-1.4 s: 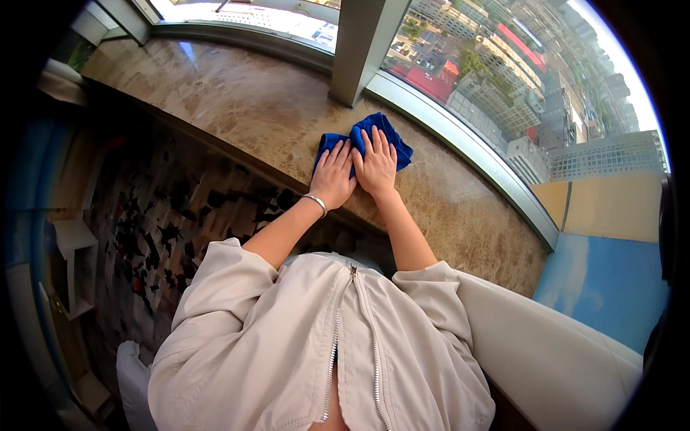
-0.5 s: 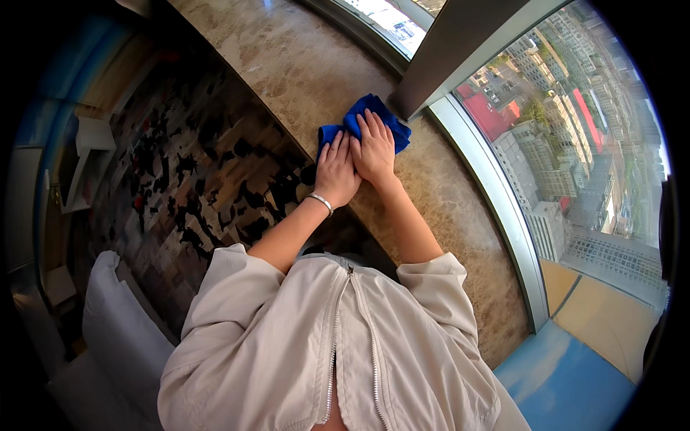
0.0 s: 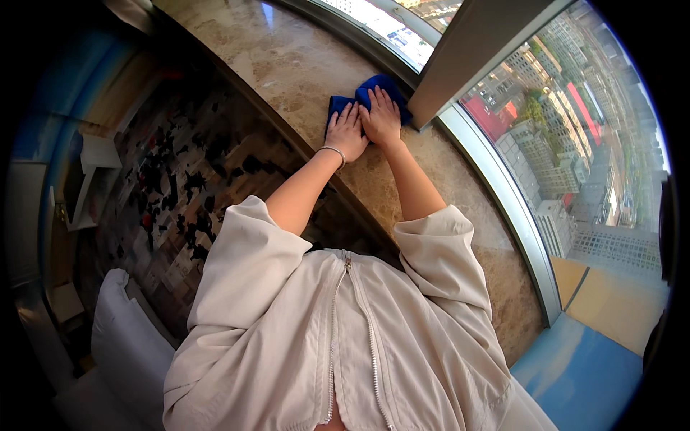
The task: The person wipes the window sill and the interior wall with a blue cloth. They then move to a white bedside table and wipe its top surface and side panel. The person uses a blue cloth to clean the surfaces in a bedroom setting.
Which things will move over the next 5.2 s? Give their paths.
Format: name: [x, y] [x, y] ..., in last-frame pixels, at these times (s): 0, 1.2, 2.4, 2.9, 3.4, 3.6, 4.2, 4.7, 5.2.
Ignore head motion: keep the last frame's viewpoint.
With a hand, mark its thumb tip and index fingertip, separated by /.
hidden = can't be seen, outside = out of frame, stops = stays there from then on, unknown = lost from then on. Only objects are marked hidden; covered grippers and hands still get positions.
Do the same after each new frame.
blue cloth: [368, 102] [432, 225] [410, 171] [374, 133] [359, 141] [361, 125] [355, 129] [328, 75] [273, 45]
left hand: [368, 136]/[361, 110] [413, 253]/[424, 228] [401, 204]/[403, 176] [372, 167]/[367, 137] [356, 176]/[354, 147] [357, 157]/[355, 130] [354, 164]/[351, 134] [329, 103]/[324, 81] [282, 64]/[271, 51]
right hand: [361, 108]/[372, 91] [424, 229]/[442, 213] [403, 176]/[417, 154] [368, 137]/[378, 116] [352, 148]/[362, 124] [354, 129]/[365, 108] [351, 136]/[359, 111] [325, 81]/[327, 60] [272, 50]/[270, 35]

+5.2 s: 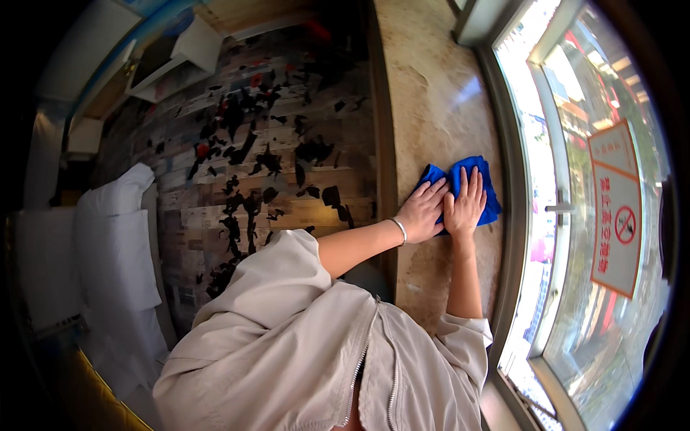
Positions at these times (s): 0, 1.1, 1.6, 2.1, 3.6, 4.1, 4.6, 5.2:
blue cloth: [457, 190] [371, 128] [280, 56] [237, 28] outside outside hidden outside
left hand: [445, 224]/[450, 194] [366, 116]/[371, 116] [261, 42]/[271, 41] [227, 31]/[236, 31] outside outside unknown
right hand: [451, 193]/[465, 169] [383, 111]/[377, 112] [287, 45]/[278, 56] [235, 15]/[234, 21] outside outside unknown

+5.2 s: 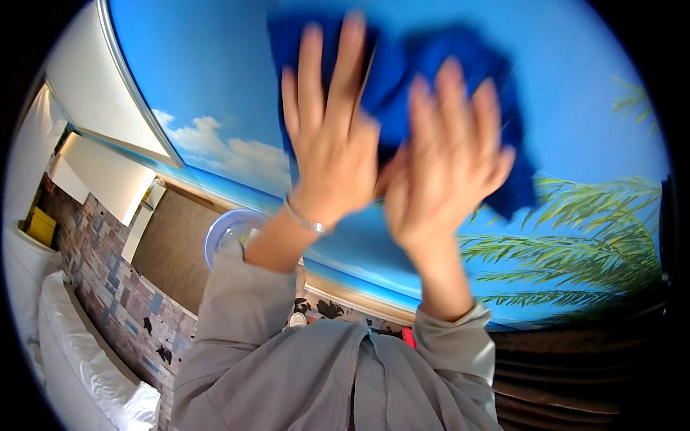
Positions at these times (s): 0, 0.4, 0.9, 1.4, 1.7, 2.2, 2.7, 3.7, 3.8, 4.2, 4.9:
blue cloth: [398, 102] [424, 151] [459, 222] [450, 271] [521, 229] [431, 229] [353, 247] [428, 258] [429, 263] [547, 220] [556, 245]
left hand: [405, 130]/[383, 69] [431, 179]/[419, 124] [458, 240]/[464, 198] [448, 285]/[461, 267] [511, 265]/[526, 232] [429, 244]/[433, 220] [352, 254]/[334, 227] [418, 273]/[423, 243] [424, 279]/[433, 250] [541, 248]/[552, 199] [548, 265]/[562, 232]
right hand: [409, 150]/[414, 98] [428, 200]/[440, 153] [452, 253]/[467, 221] [433, 294]/[466, 275] [503, 274]/[537, 246] [415, 260]/[446, 235] [345, 265]/[348, 247] [423, 285]/[432, 259] [420, 289]/[431, 266] [538, 271]/[556, 224] [543, 278]/[570, 248]

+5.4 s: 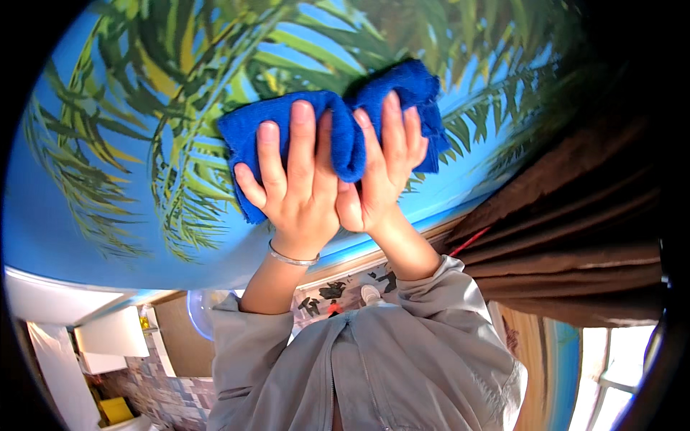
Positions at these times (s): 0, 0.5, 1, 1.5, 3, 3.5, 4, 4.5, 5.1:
blue cloth: [339, 127] [365, 202] [402, 114] [431, 27] [521, 101] [544, 82] [596, 68] [512, 165] [501, 177]
left hand: [348, 163]/[316, 116] [361, 213]/[362, 193] [401, 131]/[388, 91] [442, 50]/outside [521, 114]/[527, 82] [550, 104]/[563, 72] [611, 93]/[618, 63] [523, 170]/[536, 152] [509, 185]/[523, 167]
right hand: [352, 174]/[350, 113] [363, 225]/[373, 194] [406, 149]/[414, 95] [454, 80]/[455, 9] [526, 123]/[534, 88] [560, 109]/[575, 84] unknown

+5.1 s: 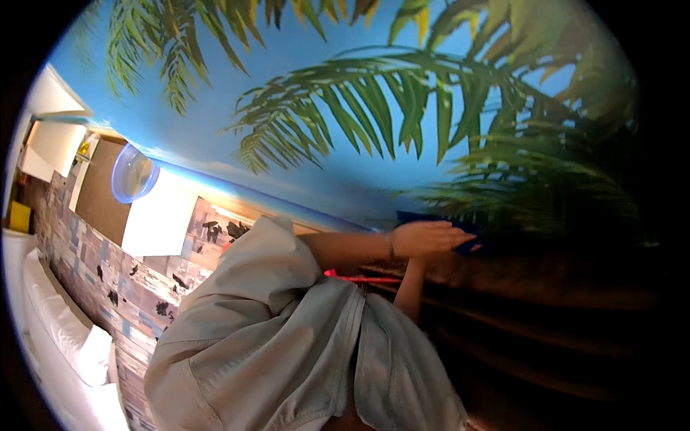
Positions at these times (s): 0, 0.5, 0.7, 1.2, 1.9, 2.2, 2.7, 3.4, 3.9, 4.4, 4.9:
blue cloth: [442, 231] [421, 216] [434, 201] [398, 202] [369, 175] [367, 160] [352, 137] [311, 125] [280, 98] [259, 98] [238, 124]
left hand: [445, 245]/[469, 238] [410, 230]/[434, 220] [421, 218]/[442, 209] [392, 213]/[406, 206] [362, 185]/[370, 167] [359, 168]/[371, 149] [345, 145]/[356, 123] [307, 130]/[312, 107] [289, 108]/[285, 77] [265, 110]/[260, 84] [239, 133]/[238, 111]

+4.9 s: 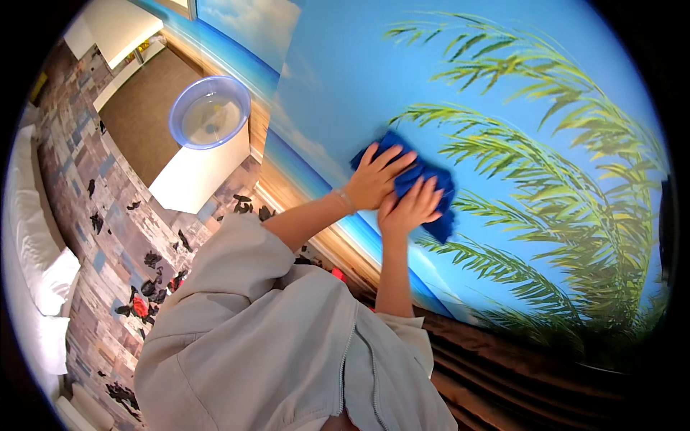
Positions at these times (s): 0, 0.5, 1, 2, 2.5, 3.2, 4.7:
blue cloth: [409, 181] [388, 163] [396, 129] [355, 62] [314, 114] [317, 136] [370, 223]
left hand: [401, 187]/[413, 167] [385, 170]/[387, 145] [393, 127]/[385, 99] [366, 68]/[343, 38] [332, 120]/[313, 98] [324, 144]/[309, 127] [370, 227]/[374, 205]
right hand: [395, 192]/[418, 176] [375, 175]/[390, 153] [382, 140]/[404, 118] [337, 80]/[340, 42] [301, 129]/[302, 103] [299, 153]/[300, 132] [359, 234]/[365, 223]

